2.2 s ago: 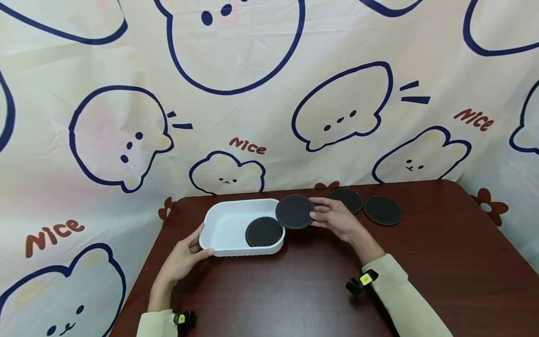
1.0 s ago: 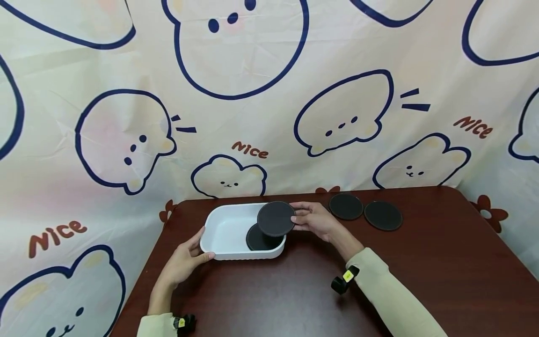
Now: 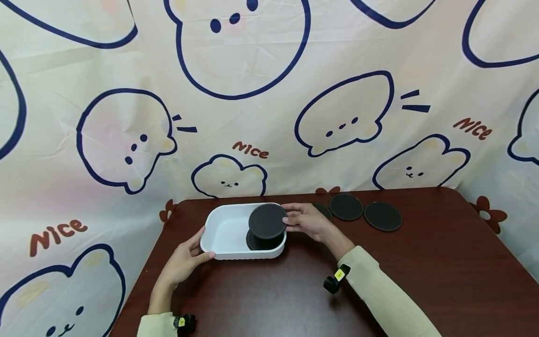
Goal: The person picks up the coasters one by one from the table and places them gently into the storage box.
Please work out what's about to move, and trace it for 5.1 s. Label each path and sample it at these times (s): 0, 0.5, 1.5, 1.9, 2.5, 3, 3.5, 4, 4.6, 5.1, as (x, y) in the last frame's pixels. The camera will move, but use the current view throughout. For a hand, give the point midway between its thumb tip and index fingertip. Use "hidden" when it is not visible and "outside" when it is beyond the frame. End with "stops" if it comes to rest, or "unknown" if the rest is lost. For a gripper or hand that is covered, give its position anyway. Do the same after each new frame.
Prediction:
round black coaster: (268, 221) (266, 222) (268, 228) (265, 234) stops
right hand: (276, 213) (274, 212) (270, 216) (279, 208) (311, 199) (313, 201) (311, 206) (309, 211) (311, 211) (318, 208)

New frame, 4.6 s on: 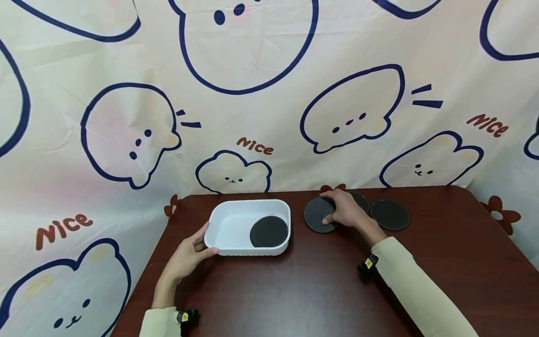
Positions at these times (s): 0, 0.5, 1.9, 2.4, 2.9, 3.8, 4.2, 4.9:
round black coaster: (321, 214) (325, 218) (329, 216) (328, 214) (329, 213) (325, 213) (320, 211) (308, 213)
right hand: (316, 208) (323, 205) (337, 210) (338, 209) (339, 209) (335, 208) (330, 207) (318, 207)

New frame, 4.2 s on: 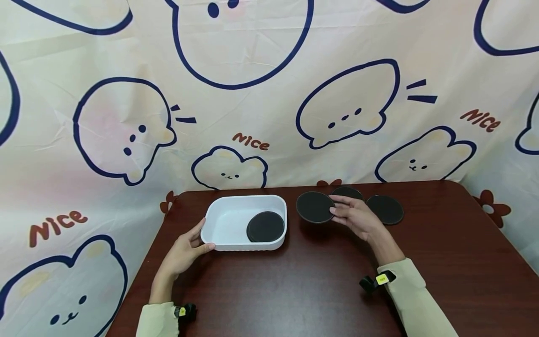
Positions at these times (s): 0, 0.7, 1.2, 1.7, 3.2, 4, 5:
round black coaster: (316, 207) (304, 208) (295, 212) (286, 215) (270, 214) (266, 216) (268, 220)
right hand: (325, 202) (314, 202) (305, 206) (296, 209) (278, 206) (271, 208) (271, 208)

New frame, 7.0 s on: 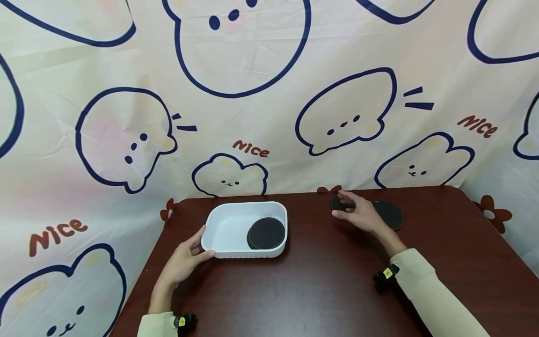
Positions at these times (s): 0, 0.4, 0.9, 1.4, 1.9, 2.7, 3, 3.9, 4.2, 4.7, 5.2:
right hand: (330, 201) (338, 197) (343, 195) (342, 202) (345, 196) (354, 204) stops

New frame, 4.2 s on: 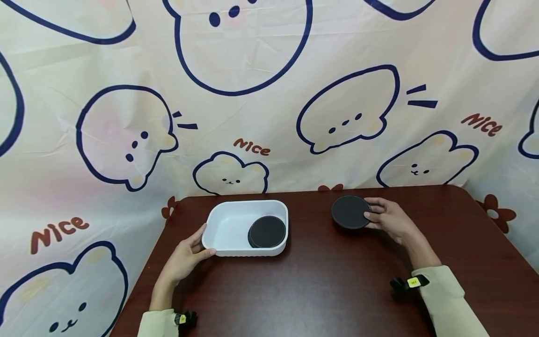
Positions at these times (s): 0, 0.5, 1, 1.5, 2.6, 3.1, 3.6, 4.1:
round black coaster: (350, 212) (351, 210) (348, 210) (344, 211) (317, 216) (303, 219) (290, 219) (283, 221)
right hand: (360, 205) (360, 205) (358, 206) (352, 205) (325, 209) (312, 212) (299, 212) (291, 214)

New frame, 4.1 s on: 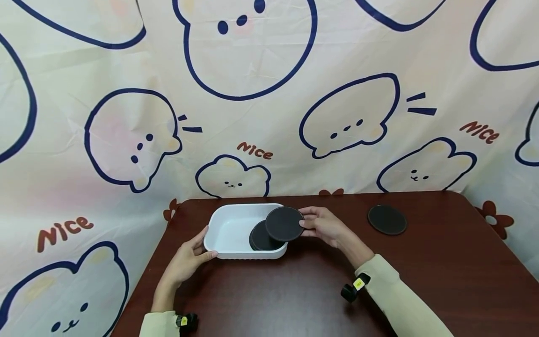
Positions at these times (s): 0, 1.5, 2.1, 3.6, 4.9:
round black coaster: (285, 224) (269, 226) (269, 228) (268, 234) (268, 234)
right hand: (292, 217) (278, 217) (276, 217) (311, 214) (363, 212)

